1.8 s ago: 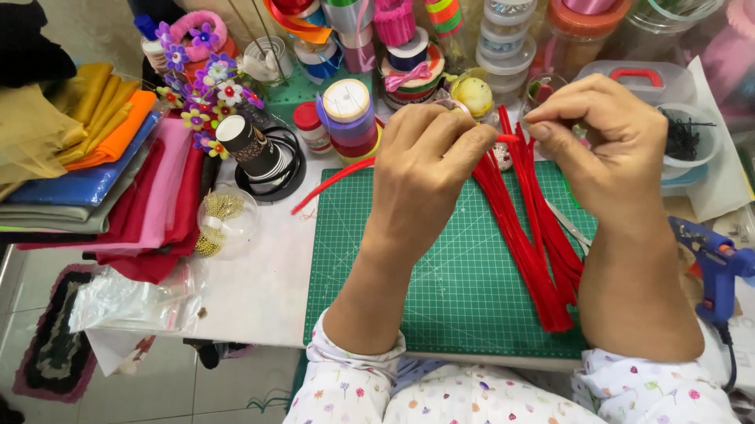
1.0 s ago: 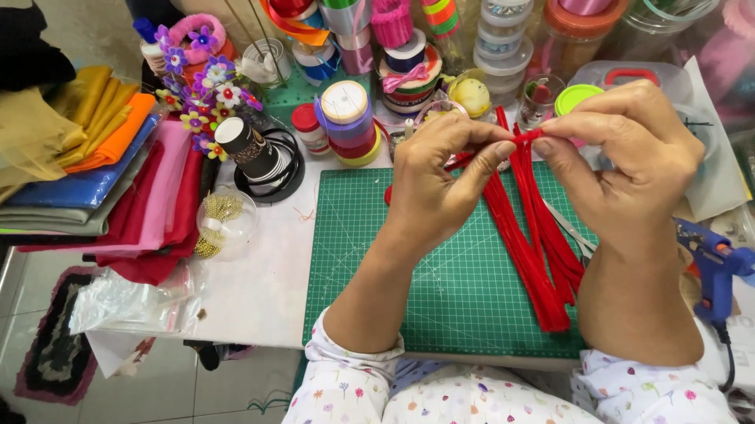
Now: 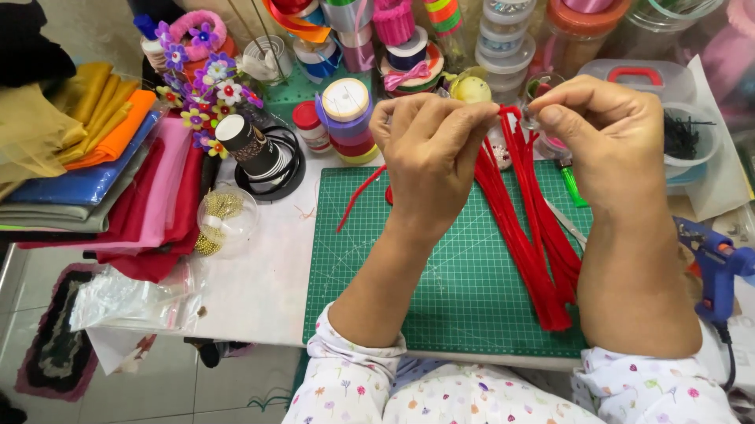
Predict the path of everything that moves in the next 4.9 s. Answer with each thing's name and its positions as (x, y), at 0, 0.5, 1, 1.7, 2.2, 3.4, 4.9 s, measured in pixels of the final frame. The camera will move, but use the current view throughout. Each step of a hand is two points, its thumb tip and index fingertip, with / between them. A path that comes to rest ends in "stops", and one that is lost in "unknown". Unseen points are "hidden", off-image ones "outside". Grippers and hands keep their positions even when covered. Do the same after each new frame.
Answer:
red pipe cleaner: (382, 171) (391, 198) (392, 212) (369, 167) (383, 171) (544, 121) (525, 132)
left hand: (492, 111)/(494, 110) (514, 130)/(503, 135) (517, 136)/(514, 130) (489, 116)/(498, 130) (508, 113)/(513, 130) (521, 132)/(529, 122) (492, 104)/(507, 124)
right hand: (541, 105)/(538, 104) (528, 139)/(527, 125) (528, 128)/(532, 128) (533, 124)/(528, 124) (538, 123)/(543, 136) (569, 107)/(569, 113) (520, 128)/(528, 131)

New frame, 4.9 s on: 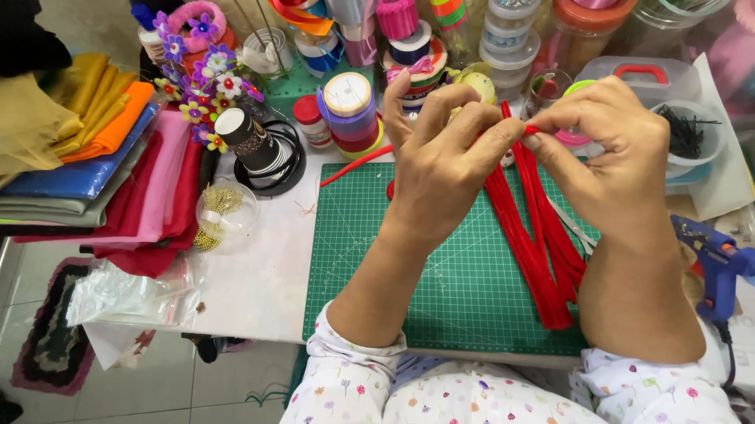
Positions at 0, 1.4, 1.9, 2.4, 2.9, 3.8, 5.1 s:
red pipe cleaner: (531, 131) (511, 109) (507, 114) (494, 165) (508, 106) (516, 110) (508, 106)
left hand: (498, 102)/(513, 123) (502, 120)/(507, 106) (502, 119)/(500, 122) (488, 167)/(468, 173) (513, 116)/(517, 107) (523, 122)/(529, 108) (510, 112)/(513, 117)
right hand: (525, 127)/(533, 130) (519, 130)/(525, 114) (510, 123)/(518, 126) (492, 168)/(487, 153) (523, 105)/(520, 100) (527, 103)/(527, 100) (527, 115)/(533, 116)

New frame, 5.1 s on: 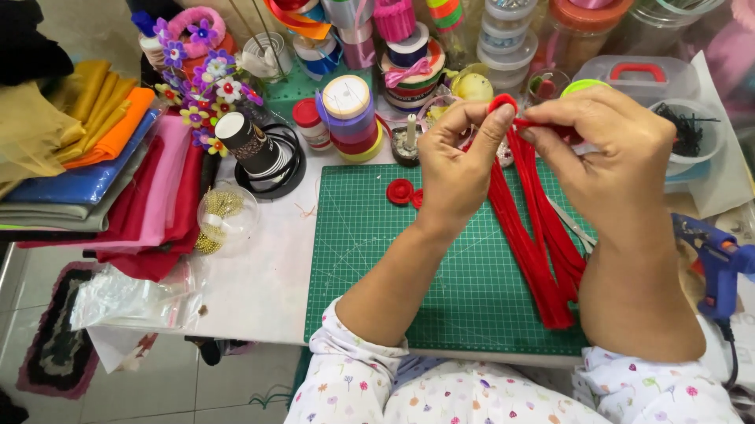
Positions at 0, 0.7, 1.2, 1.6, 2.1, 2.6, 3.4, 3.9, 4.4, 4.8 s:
red pipe cleaner: (505, 106) (513, 116) (505, 104) (490, 101) (496, 102) (493, 160) (516, 113) (502, 152) (508, 126) (496, 103)
left hand: (507, 112)/(511, 117) (524, 125)/(524, 120) (505, 111)/(511, 108) (496, 107)/(500, 102) (497, 109)/(496, 109) (500, 169)/(475, 172) (521, 121)/(520, 125) (512, 162)/(491, 167) (521, 129)/(515, 151) (490, 104)/(494, 108)
right hand: (524, 115)/(530, 116) (530, 108)/(525, 106) (520, 113)/(523, 98) (495, 108)/(493, 123) (523, 104)/(524, 110) (503, 160)/(502, 152) (529, 116)/(540, 117) (515, 151)/(503, 141) (525, 125)/(524, 120) (523, 93)/(536, 77)

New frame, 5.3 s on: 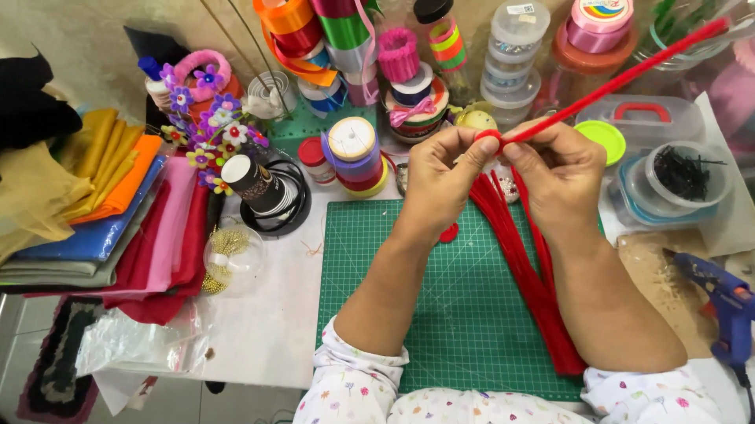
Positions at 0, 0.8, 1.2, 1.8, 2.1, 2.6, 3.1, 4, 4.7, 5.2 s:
red pipe cleaner: (495, 138) (501, 157) (513, 126) (509, 127) (510, 130) (523, 127) (509, 125) (499, 135) (518, 128) (492, 135)
left hand: (502, 136)/(500, 146) (502, 164)/(489, 164) (510, 137)/(511, 126) (507, 134)/(498, 136) (509, 137)/(496, 135) (521, 140)/(507, 137) (502, 130)/(500, 133) (498, 144)/(486, 150) (515, 137)/(510, 139) (497, 146)/(489, 145)
right hand: (505, 139)/(509, 133) (506, 156)/(509, 159) (524, 125)/(529, 129) (520, 126)/(532, 132) (523, 126)/(524, 137) (532, 122)/(533, 129) (519, 124)/(519, 127) (503, 134)/(499, 128) (532, 115)/(552, 114) (504, 133)/(503, 131)

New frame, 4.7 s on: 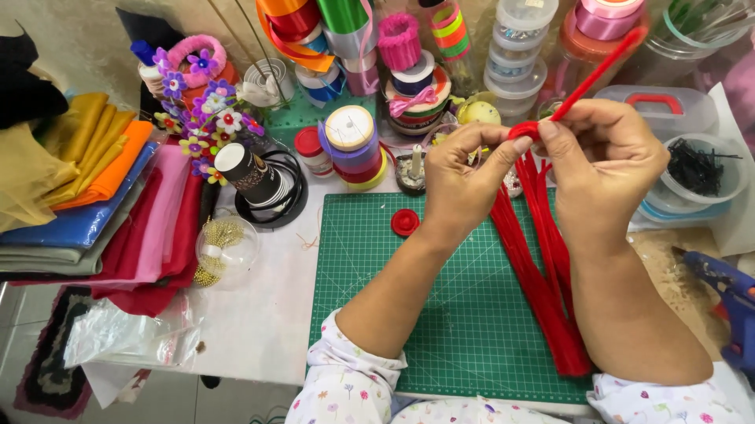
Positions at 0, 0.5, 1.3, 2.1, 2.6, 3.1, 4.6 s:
red pipe cleaner: (526, 131) (498, 138) (509, 137) (513, 140) (515, 129) (491, 111) (512, 117)
left hand: (523, 140)/(518, 142) (504, 150)/(495, 148) (488, 113)/(498, 128) (509, 150)/(502, 136) (507, 142)/(502, 130) (485, 113)/(478, 112) (508, 126)/(497, 123)
right hand: (541, 117)/(563, 116) (511, 136)/(510, 134) (526, 134)/(519, 136) (529, 132)/(526, 135) (522, 126)/(522, 123) (496, 132)/(510, 124) (521, 119)/(529, 114)

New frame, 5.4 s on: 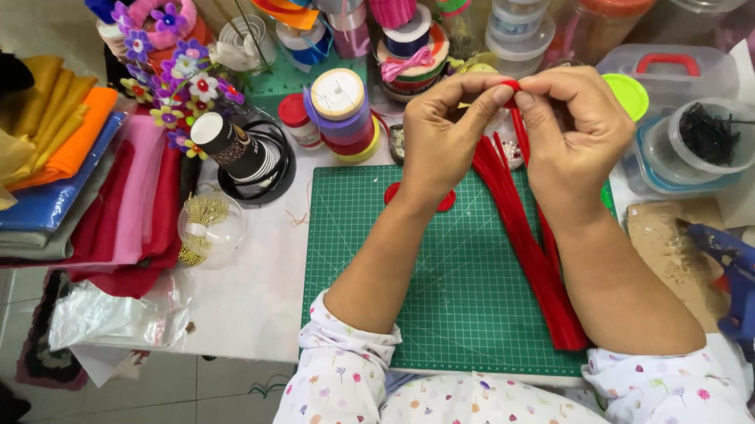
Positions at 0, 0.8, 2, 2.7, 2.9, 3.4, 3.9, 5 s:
red pipe cleaner: (510, 87) (516, 92) (424, 204) (424, 204) (424, 204) (424, 204) (424, 204) hidden
red pipe cleaner: hidden hidden hidden (567, 207) (548, 203) (518, 170) (447, 239) (325, 63)
left hand: (505, 92)/(510, 82) (516, 93)/(515, 95) (431, 90)/(389, 33) (473, 105)/(465, 70) (531, 131)/(520, 129) (473, 74)/(481, 81) (492, 101)/(494, 114) (500, 88)/(506, 79)
right hand: (524, 83)/(523, 88) (530, 84)/(532, 87) (547, 157)/(578, 163) (546, 143)/(550, 137) (538, 136)/(542, 138) (546, 132)/(556, 130) (524, 111)/(529, 79) (529, 105)/(540, 108)

